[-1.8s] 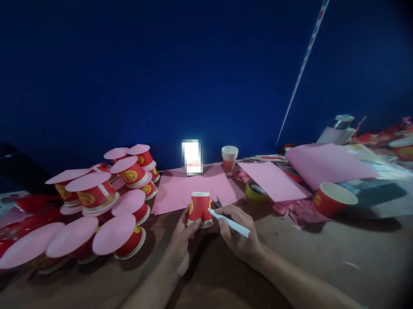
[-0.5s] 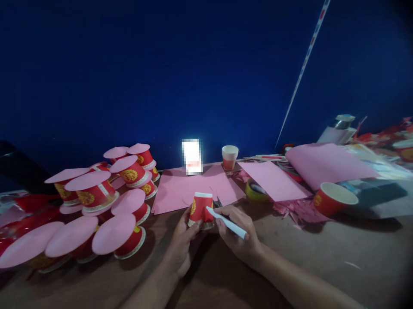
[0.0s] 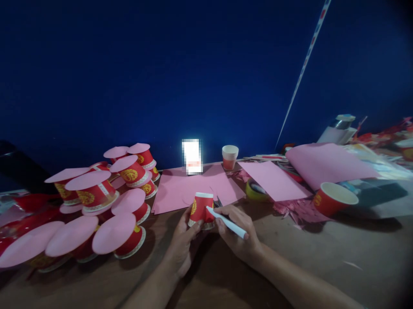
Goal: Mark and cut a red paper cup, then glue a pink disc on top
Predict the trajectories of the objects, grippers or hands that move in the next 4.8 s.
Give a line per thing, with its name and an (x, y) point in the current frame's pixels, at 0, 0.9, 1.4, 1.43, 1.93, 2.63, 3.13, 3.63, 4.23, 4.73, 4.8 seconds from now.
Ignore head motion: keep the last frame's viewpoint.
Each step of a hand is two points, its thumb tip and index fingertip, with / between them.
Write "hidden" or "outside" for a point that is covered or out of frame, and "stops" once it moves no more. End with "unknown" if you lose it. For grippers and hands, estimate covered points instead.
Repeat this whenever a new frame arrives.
red paper cup: (203, 209) (202, 209) (181, 200) (181, 199) (182, 200) (184, 200) (184, 201) (190, 200) (195, 201) stops
white marker pen: (227, 222) (228, 223) (219, 221) (219, 222) (211, 229) (206, 228) (210, 217) (219, 210) (221, 212) stops
left hand: (204, 219)/(196, 202) (204, 218)/(196, 202) (186, 210)/(171, 195) (186, 210)/(170, 195) (190, 210)/(168, 193) (194, 214)/(189, 201) (194, 216)/(176, 194) (194, 215)/(175, 195) (187, 219)/(184, 199) (196, 216)/(191, 199) (196, 215)/(189, 198)
right hand: (220, 220)/(215, 216) (221, 221)/(217, 217) (217, 223)/(208, 209) (216, 225)/(208, 209) (210, 247)/(199, 215) (211, 244)/(197, 218) (218, 225)/(207, 208) (221, 218)/(214, 209) (222, 218)/(217, 211) (221, 221)/(216, 213) (224, 217)/(219, 210)

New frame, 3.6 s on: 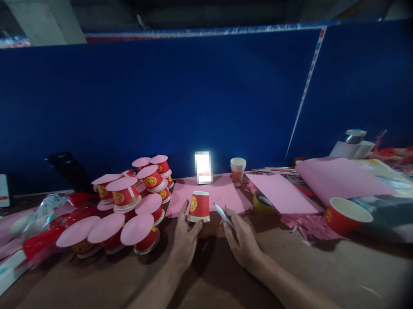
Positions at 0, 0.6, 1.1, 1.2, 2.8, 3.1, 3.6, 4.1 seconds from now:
red paper cup: (199, 206) (204, 207) (204, 209) (204, 208) (185, 242) (181, 247) (173, 257) (174, 259)
white marker pen: (225, 216) (227, 218) (226, 221) (228, 219) (244, 230) (243, 232) (258, 251) (262, 259)
left hand: (203, 219)/(187, 200) (197, 222)/(195, 205) (204, 220)/(201, 205) (205, 219)/(199, 204) (185, 261)/(179, 234) (180, 268)/(175, 238) (175, 281)/(165, 243) (166, 253)/(160, 229)
right hand: (227, 224)/(220, 215) (227, 224)/(223, 217) (227, 226)/(223, 219) (229, 223)/(225, 216) (240, 229)/(237, 226) (244, 236)/(240, 234) (254, 256)/(252, 255) (258, 265)/(252, 259)

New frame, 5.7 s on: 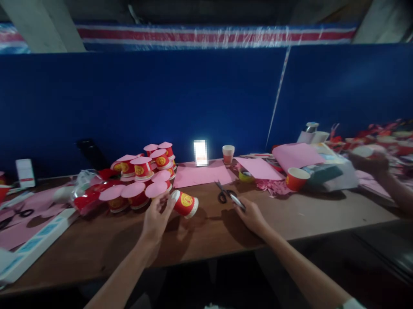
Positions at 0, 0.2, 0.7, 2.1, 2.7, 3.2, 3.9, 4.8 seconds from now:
white marker pen: (237, 202) (238, 202) (245, 182) (226, 185) (224, 191) (225, 193) (222, 195) (220, 198)
right hand: (237, 205)/(236, 207) (237, 205)/(236, 207) (242, 184)/(240, 184) (222, 189)/(220, 187) (231, 195)/(226, 192) (231, 195)/(226, 192) (229, 197)/(224, 195) (225, 198)/(221, 195)

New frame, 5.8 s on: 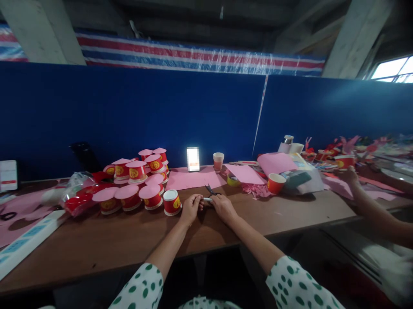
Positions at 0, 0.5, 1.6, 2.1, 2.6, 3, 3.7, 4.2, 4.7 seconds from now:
white marker pen: (207, 200) (205, 201) (226, 187) (230, 189) (234, 191) stops
white and blue glue stick: hidden hidden hidden hidden hidden hidden hidden (226, 176) (208, 198)
right hand: (212, 201)/(211, 203) (210, 203)/(211, 204) (229, 189)/(229, 188) (229, 189)/(231, 187) (213, 188)/(214, 184) (230, 179)/(231, 175) (233, 177)/(232, 177) (232, 177)/(229, 176) (211, 194)/(210, 198)

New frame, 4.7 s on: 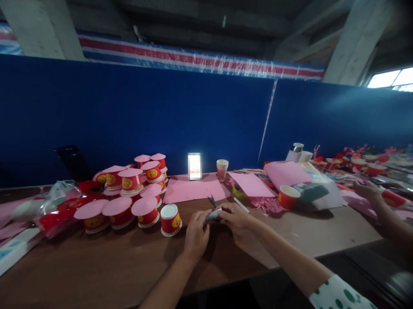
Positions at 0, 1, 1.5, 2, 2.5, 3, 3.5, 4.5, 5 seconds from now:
black-handled scissors: (214, 203) (222, 209) (225, 207) (230, 201) (231, 203) stops
white and blue glue stick: (214, 215) (211, 212) (213, 212) (213, 211) (212, 212) (204, 209) (197, 206) (204, 209) (207, 206)
pink paper disc: hidden hidden hidden hidden hidden (196, 194) (204, 216) (210, 218) (210, 218)
left hand: (209, 222)/(213, 211) (208, 218)/(210, 211) (209, 218)/(210, 209) (211, 219)/(212, 211) (211, 220)/(210, 210) (204, 218)/(203, 208) (197, 212)/(198, 207) (205, 212)/(206, 204) (206, 214)/(202, 205)
right hand: (217, 210)/(216, 215) (230, 212)/(232, 208) (238, 211)/(237, 213) (237, 206)/(236, 207) (232, 202)/(232, 199) (193, 199)/(193, 194) (214, 226)/(210, 225) (207, 201)/(206, 208) (214, 194)/(216, 202)

